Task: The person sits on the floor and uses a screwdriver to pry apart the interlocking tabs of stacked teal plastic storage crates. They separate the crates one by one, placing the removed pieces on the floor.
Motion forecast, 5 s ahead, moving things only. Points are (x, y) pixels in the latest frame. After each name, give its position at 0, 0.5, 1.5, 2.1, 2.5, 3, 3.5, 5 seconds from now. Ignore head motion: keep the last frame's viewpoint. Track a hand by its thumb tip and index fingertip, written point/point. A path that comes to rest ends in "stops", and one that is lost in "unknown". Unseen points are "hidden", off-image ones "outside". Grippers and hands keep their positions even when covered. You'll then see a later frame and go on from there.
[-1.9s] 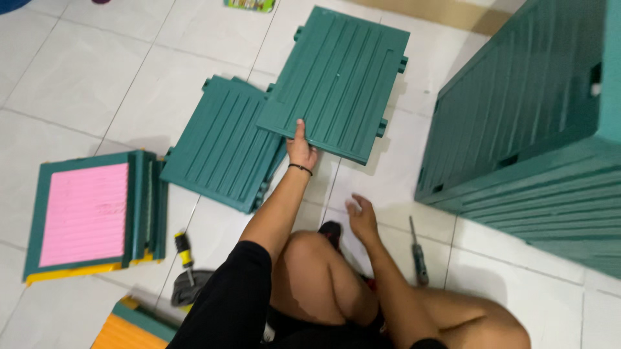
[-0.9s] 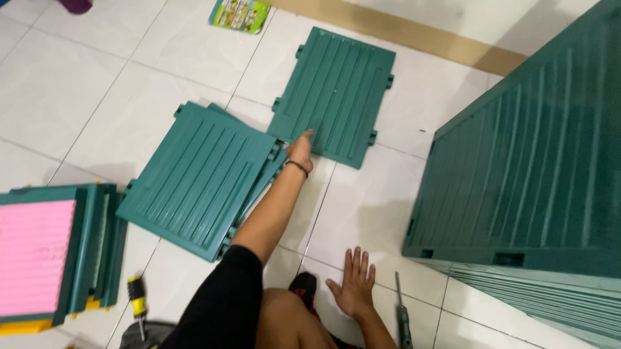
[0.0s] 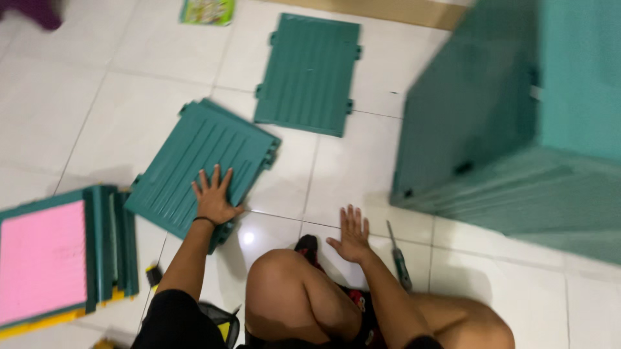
teal ribbed plastic panel: (201, 172) (219, 181) (228, 184) stops
screwdriver with teal-gray handle: (398, 257) (401, 220) (405, 220) (619, 212) (606, 186) (509, 211) (447, 208) (468, 198)
large teal stacked storage crate: (529, 131) (529, 131) (600, 148) (591, 137) (558, 114) (567, 145) (523, 151) (538, 147)
left hand: (244, 211)/(231, 169) (298, 189)/(275, 149) (493, 158)/(532, 95) (511, 215)/(555, 170) (530, 240)/(574, 198) (530, 194)/(557, 169) (528, 143)/(531, 123) (517, 145)/(549, 120)
right hand: (327, 240)/(344, 209) (397, 246)/(404, 230) (416, 242)/(425, 229) outside (619, 210)/outside (564, 256)/(572, 236) (490, 261)/(508, 239) (520, 252)/(524, 224)

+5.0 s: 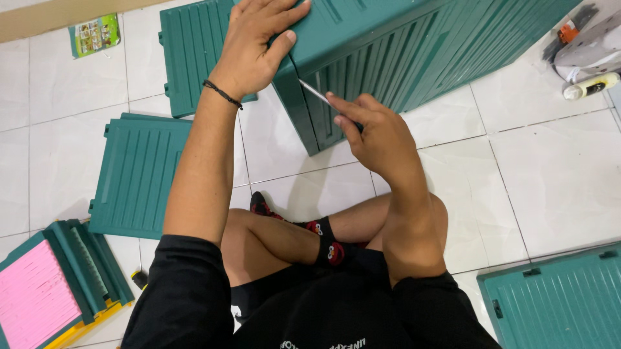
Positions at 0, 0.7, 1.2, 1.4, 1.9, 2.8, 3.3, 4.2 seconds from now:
screwdriver with teal-gray handle: (339, 109) (332, 126) (331, 111) (322, 93) (320, 85) (319, 88) (317, 75) (349, 118)
large teal stacked storage crate: (398, 48) (410, 40) (411, 31) (406, 14) outside outside outside outside
left hand: (290, 35)/(303, 6) (282, 34)/(303, 9) (279, 40)/(295, 2) (279, 36)/(285, 8) (292, 45)/(295, 23) (287, 37)/(297, 34) (282, 32)/(293, 30) (280, 39)/(287, 36)
right hand: (340, 120)/(330, 96) (327, 137)/(328, 105) (327, 124)/(326, 91) (328, 124)/(326, 89) (322, 117)/(324, 85) (323, 124)/(320, 86) (335, 109)/(313, 67) (327, 114)/(319, 73)

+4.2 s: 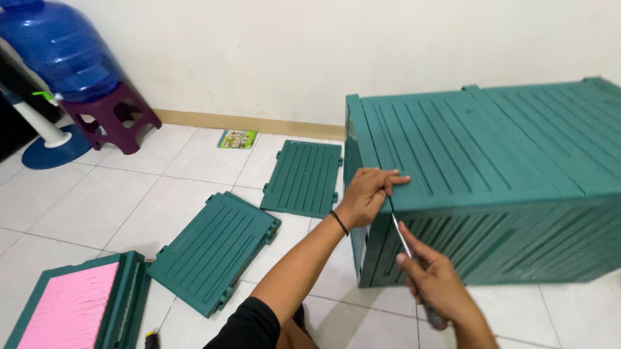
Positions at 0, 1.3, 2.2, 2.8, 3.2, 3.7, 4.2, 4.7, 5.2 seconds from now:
screwdriver with teal-gray handle: (415, 267) (418, 268) (418, 277) (399, 240) (404, 243) (389, 240) (403, 239) (388, 244) (397, 247)
large teal stacked storage crate: (485, 184) (485, 201) (481, 219) (479, 229) (478, 224) (480, 226) (474, 223) (477, 225) (485, 229)
left hand: (380, 193)/(385, 192) (383, 194)/(386, 196) (379, 196)/(385, 197) (379, 194)/(383, 196) (375, 194)/(384, 193) (378, 194)/(385, 195) (379, 195)/(384, 196) (377, 194)/(382, 196) (388, 208)/(383, 195)
right hand: (398, 256)/(400, 223) (402, 259)/(401, 229) (408, 274)/(411, 247) (405, 250)/(396, 229) (403, 247)/(393, 226) (387, 260)/(393, 236) (413, 247)/(399, 233) (391, 260)/(392, 240) (399, 252)/(395, 242)

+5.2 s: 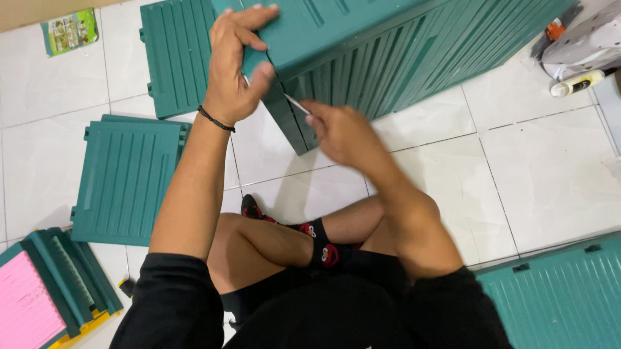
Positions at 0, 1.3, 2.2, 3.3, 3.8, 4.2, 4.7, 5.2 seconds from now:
screwdriver with teal-gray handle: (305, 111) (296, 114) (300, 120) (308, 103) (295, 119) (281, 91) (276, 88) (276, 86)
left hand: (272, 64)/(259, 47) (277, 73)/(255, 36) (273, 75)/(257, 35) (273, 71)/(251, 35) (266, 70)/(251, 36) (266, 71)/(252, 37) (271, 72)/(248, 35) (266, 70)/(245, 33)
right hand: (308, 116)/(301, 106) (301, 127)/(300, 115) (304, 125)/(300, 102) (304, 107)/(297, 93) (289, 129)/(289, 98) (291, 132)/(290, 93) (277, 130)/(285, 92) (288, 114)/(291, 91)

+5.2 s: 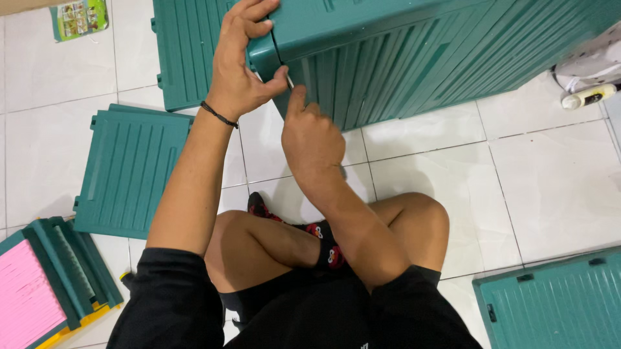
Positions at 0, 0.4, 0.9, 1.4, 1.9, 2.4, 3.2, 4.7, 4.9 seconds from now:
screwdriver with teal-gray handle: (291, 84) (290, 84) (291, 82) (295, 81) (303, 119) (281, 126) (297, 112) (291, 96) (293, 107)
large teal stacked storage crate: (417, 50) (410, 51) (412, 53) (411, 53) (408, 54) (409, 53) (401, 54) (404, 59) (398, 59)
left hand: (283, 68)/(266, 30) (278, 66)/(264, 24) (269, 63)/(271, 21) (272, 59)/(269, 20) (272, 59)/(266, 21) (274, 60)/(268, 22) (274, 60)/(265, 23) (283, 66)/(267, 23) (281, 68)/(266, 24)
right hand: (302, 112)/(305, 90) (298, 103)/(301, 84) (300, 115)/(305, 88) (313, 92)/(303, 84) (300, 124)/(300, 96) (271, 126)/(284, 102) (296, 120)/(295, 94) (286, 125)/(293, 93) (293, 128)/(296, 97)

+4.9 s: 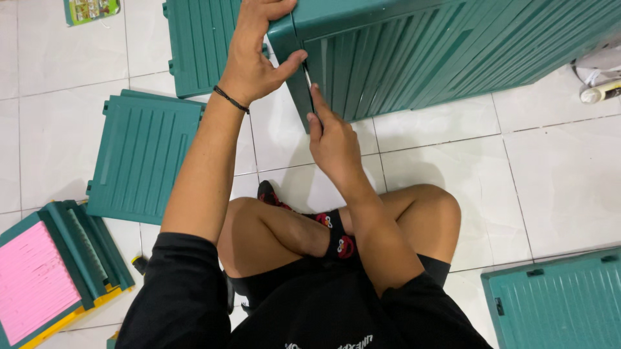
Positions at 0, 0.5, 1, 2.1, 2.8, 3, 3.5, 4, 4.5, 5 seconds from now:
screwdriver with teal-gray handle: (311, 94) (302, 67) (317, 127) (325, 132) (307, 122) (309, 123) (316, 120) stops
large teal stacked storage crate: (427, 45) (434, 52) (434, 54) (422, 53) (423, 49) (423, 50) (414, 49) (415, 49) (413, 53) (423, 56)
left hand: (302, 53)/(290, 5) (304, 51)/(275, 7) (303, 54)/(282, 11) (309, 56)/(286, 15) (312, 52)/(285, 11) (310, 52)/(281, 11) (312, 55)/(284, 10) (312, 54)/(285, 12) (313, 58)/(285, 16) (312, 52)/(283, 19)
right hand: (311, 115)/(315, 84) (286, 99)/(304, 69) (312, 137)/(317, 110) (323, 137)/(321, 120) (297, 127)/(311, 111) (302, 129)/(313, 111) (316, 133)/(318, 115) (320, 131)/(321, 136) (316, 135)/(322, 131) (315, 133)/(321, 132)

